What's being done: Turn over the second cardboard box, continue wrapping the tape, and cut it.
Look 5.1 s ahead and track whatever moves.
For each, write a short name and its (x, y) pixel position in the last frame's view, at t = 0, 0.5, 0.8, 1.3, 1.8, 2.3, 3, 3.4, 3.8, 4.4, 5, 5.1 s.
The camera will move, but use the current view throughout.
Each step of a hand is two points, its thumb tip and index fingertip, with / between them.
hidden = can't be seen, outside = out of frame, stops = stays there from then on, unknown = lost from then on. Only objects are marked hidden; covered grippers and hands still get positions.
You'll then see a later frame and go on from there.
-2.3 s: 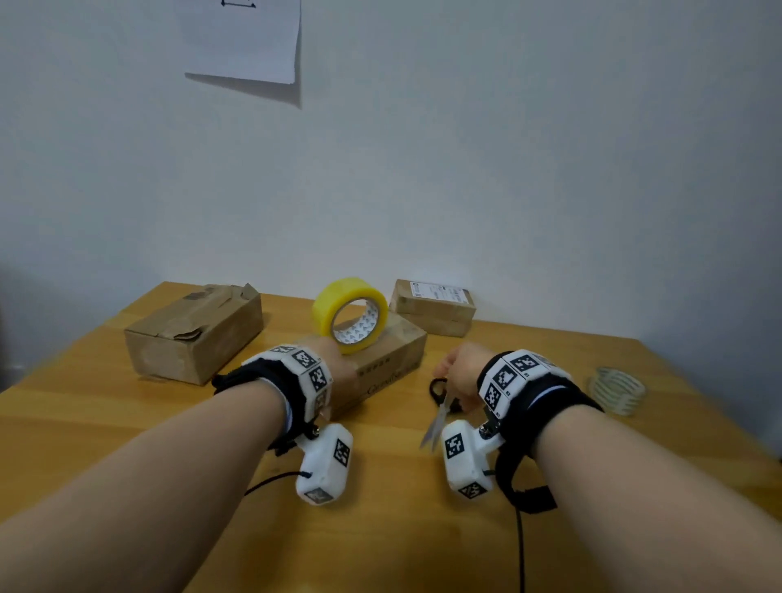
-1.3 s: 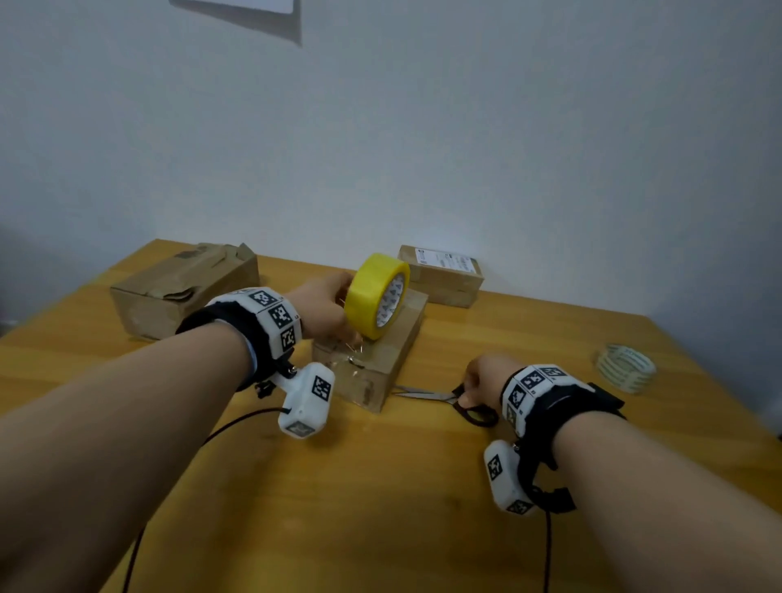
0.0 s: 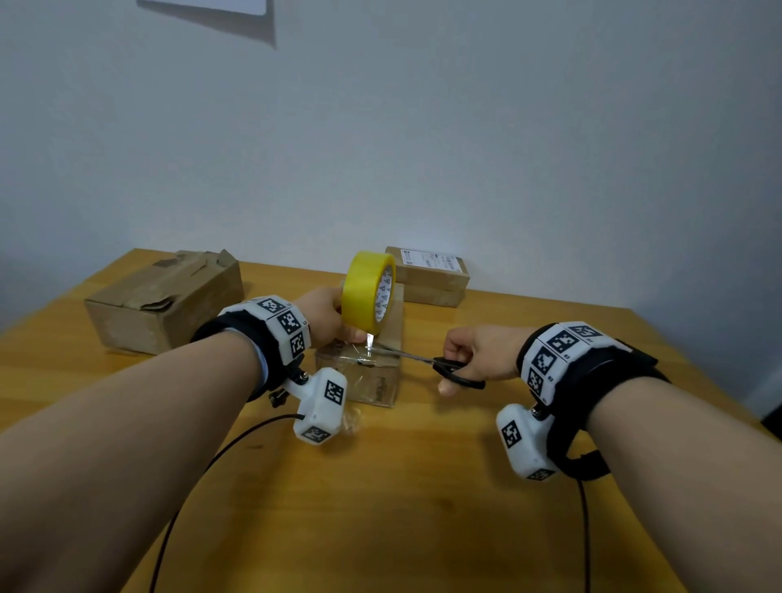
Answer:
yellow tape roll: (369, 292) (374, 293) (368, 287) (351, 278) (347, 278) (336, 271) (350, 304) (363, 322) (343, 264) (346, 267) (345, 280) (345, 280)
black-handled scissors: (434, 362) (411, 354) (412, 352) (476, 369) hidden hidden hidden (488, 435) stops
left hand: (369, 336)/(368, 320) (373, 337)/(371, 321) (373, 330)/(368, 314) (361, 321)/(355, 309) (358, 322)/(357, 307) (348, 316)/(345, 302) (323, 267)/(325, 254) (367, 299)/(365, 287) (362, 291)/(345, 263) (361, 293)/(343, 270) (368, 308)/(349, 292) (372, 306)/(350, 291)
right hand: (433, 394)/(449, 369) (419, 387)/(431, 357) (422, 382)/(434, 357) (460, 374)/(491, 373) (354, 342)/(402, 307) (387, 296)/(392, 316) (378, 284)/(383, 289) (385, 280)/(396, 282) (374, 261)/(381, 262) (381, 255)/(383, 263) (392, 282)/(380, 273) (389, 275)/(381, 273)

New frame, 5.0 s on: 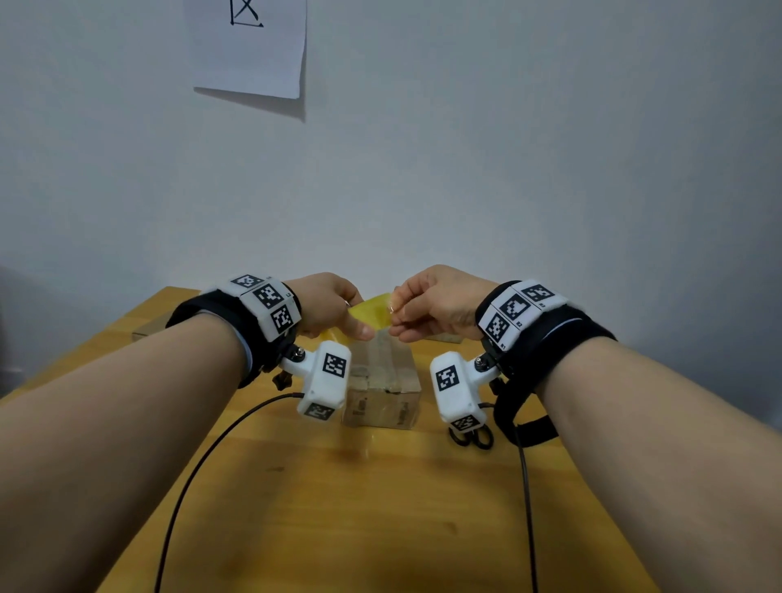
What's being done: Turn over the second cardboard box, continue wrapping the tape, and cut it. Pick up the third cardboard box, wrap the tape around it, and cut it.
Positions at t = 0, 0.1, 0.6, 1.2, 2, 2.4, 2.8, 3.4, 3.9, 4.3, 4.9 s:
yellow tape roll: (363, 318) (363, 318) (365, 327) (366, 312) (424, 299) (464, 393) (459, 393) (451, 394) (443, 394) stops
long cardboard box with white label: (382, 375) (382, 375) (382, 375) (382, 375) (382, 375) (382, 375) (359, 345) (322, 321) (331, 344) (331, 346) (352, 347)
left hand: (382, 342)/(365, 328) (385, 340)/(366, 327) (387, 341)/(356, 332) (378, 333)/(360, 313) (378, 310)/(391, 283) (375, 357)/(353, 349) (371, 379)/(354, 384) (311, 329)/(296, 323) (332, 334)/(326, 310) (353, 364)/(354, 328) (361, 387)/(356, 328)
right hand: (402, 319)/(392, 312) (400, 314)/(393, 312) (400, 317)/(402, 314) (397, 302)/(395, 308) (427, 297)/(426, 303) (459, 363)/(473, 370) (375, 384)/(385, 384) (390, 377)/(367, 333) (360, 356)/(356, 334) (356, 339)/(373, 323) (381, 332)/(398, 320)

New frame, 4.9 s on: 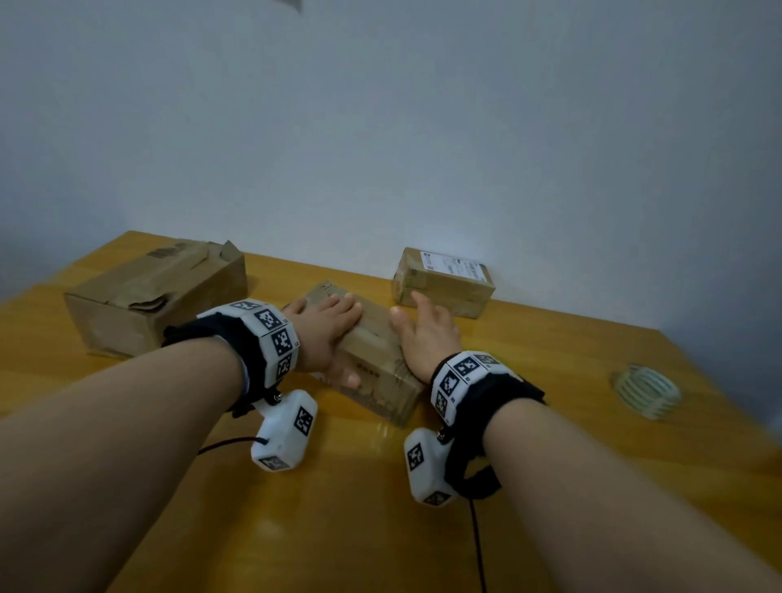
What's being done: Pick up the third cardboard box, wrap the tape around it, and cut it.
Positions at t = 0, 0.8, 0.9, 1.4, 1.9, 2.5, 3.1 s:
long cardboard box with white label: (367, 352) (372, 349) (366, 347) (344, 323) (367, 390) (360, 390) (374, 393)
left hand: (366, 378)/(361, 300) (417, 342)/(401, 215) (407, 345)/(402, 210) (361, 340)/(349, 215) (327, 369)/(325, 323) (330, 371)/(319, 311) (360, 437)/(362, 326)
right hand: (392, 308)/(412, 293) (381, 198)/(393, 215) (384, 191)/(384, 196) (361, 208)/(364, 204) (321, 348)/(330, 313) (341, 344)/(352, 320) (382, 338)/(401, 329)

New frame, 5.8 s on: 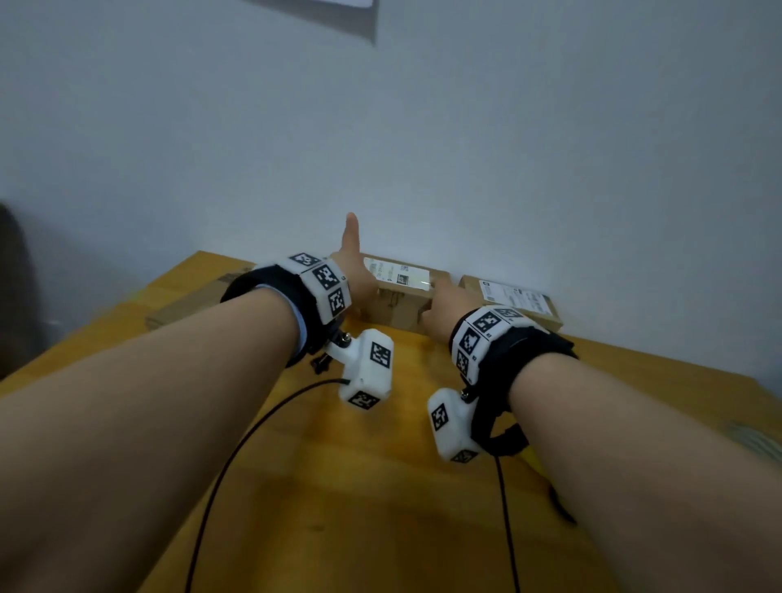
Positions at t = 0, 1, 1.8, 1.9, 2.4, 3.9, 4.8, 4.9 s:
yellow tape roll: (533, 459) hidden hidden hidden hidden hidden (565, 432) (560, 412)
long cardboard box with white label: (398, 291) (403, 315) stops
cardboard box with torn flaps: (195, 307) (240, 344) (401, 440) (401, 440) (405, 444) (462, 464) (514, 472) (514, 472)
left hand: (374, 233)/(358, 255) (275, 366)/(193, 276) (364, 404)/(390, 401) (387, 404)/(388, 400) (408, 422)/(384, 399) (425, 424)/(418, 412) (436, 419)/(431, 408) (442, 414)/(436, 404)
right hand: (435, 310)/(440, 288) (401, 397)/(405, 370) (431, 390)/(423, 392) (433, 388)/(427, 396) (408, 411)/(422, 395) (471, 397)/(465, 405) (554, 417)/(559, 417) (551, 400)/(548, 398)

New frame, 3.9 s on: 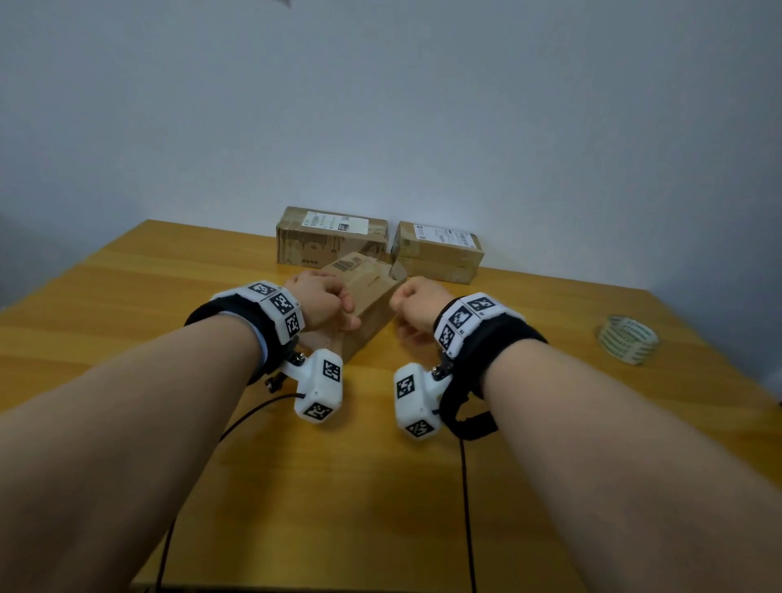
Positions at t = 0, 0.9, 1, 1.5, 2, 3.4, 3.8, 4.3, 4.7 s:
yellow tape roll: hidden (460, 312) (452, 295) (427, 280) (431, 277) (466, 291) (459, 313) (443, 324) (452, 327)
cardboard box with torn flaps: (352, 301) (373, 286) stops
left hand: (356, 326)/(350, 317) (366, 322)/(362, 314) (371, 317)/(366, 311) (390, 310)/(375, 309) (418, 243)/(432, 226) (419, 224)/(420, 220) (376, 216)/(373, 206) (382, 264)/(387, 269) (399, 272)/(390, 288)
right hand: (394, 302)/(391, 310) (460, 309)/(467, 313) (454, 294)/(455, 297) (429, 261)/(430, 265) (432, 250)/(424, 255) (437, 241)/(425, 220) (423, 261)/(424, 268) (403, 276)/(408, 286) (417, 276)/(417, 287)

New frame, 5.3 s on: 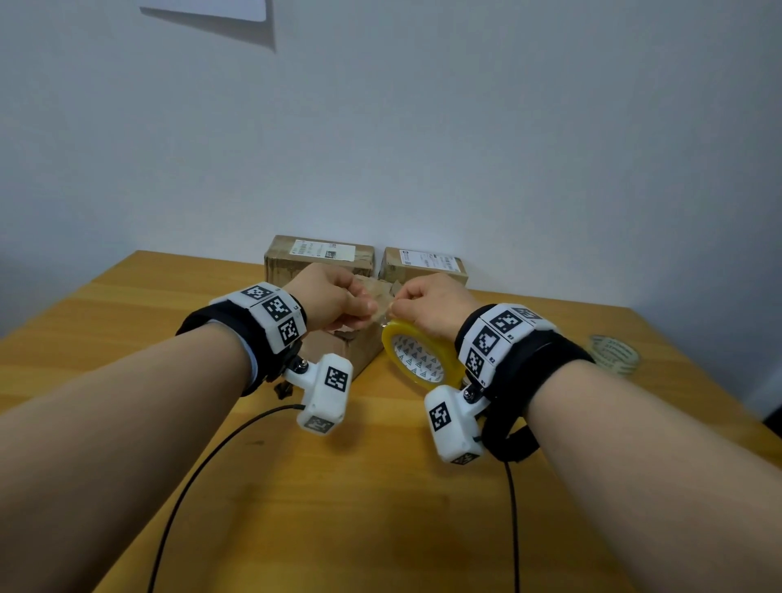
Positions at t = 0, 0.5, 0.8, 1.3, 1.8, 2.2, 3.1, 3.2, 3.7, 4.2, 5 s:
yellow tape roll: (422, 355) (391, 348) (422, 352) (429, 366) (427, 381) (428, 390) (420, 395) (419, 396) (422, 395) (419, 393) (413, 391)
left hand: (373, 311)/(365, 303) (351, 285)/(347, 286) (321, 280)/(319, 278) (309, 285)/(304, 298) (313, 297)/(302, 305) (314, 303)/(301, 303) (294, 296)/(275, 294) (307, 297)/(301, 271) (353, 365)/(366, 310) (357, 360)/(368, 312) (358, 358)/(364, 310)
right hand: (387, 303)/(393, 315) (357, 283)/(381, 315) (368, 301)/(402, 319) (381, 323)/(390, 335) (382, 341)/(391, 352) (384, 350)/(393, 359) (370, 361)/(387, 363) (368, 362)/(386, 363) (374, 355)/(391, 360) (374, 366)/(390, 359) (365, 371)/(384, 354)

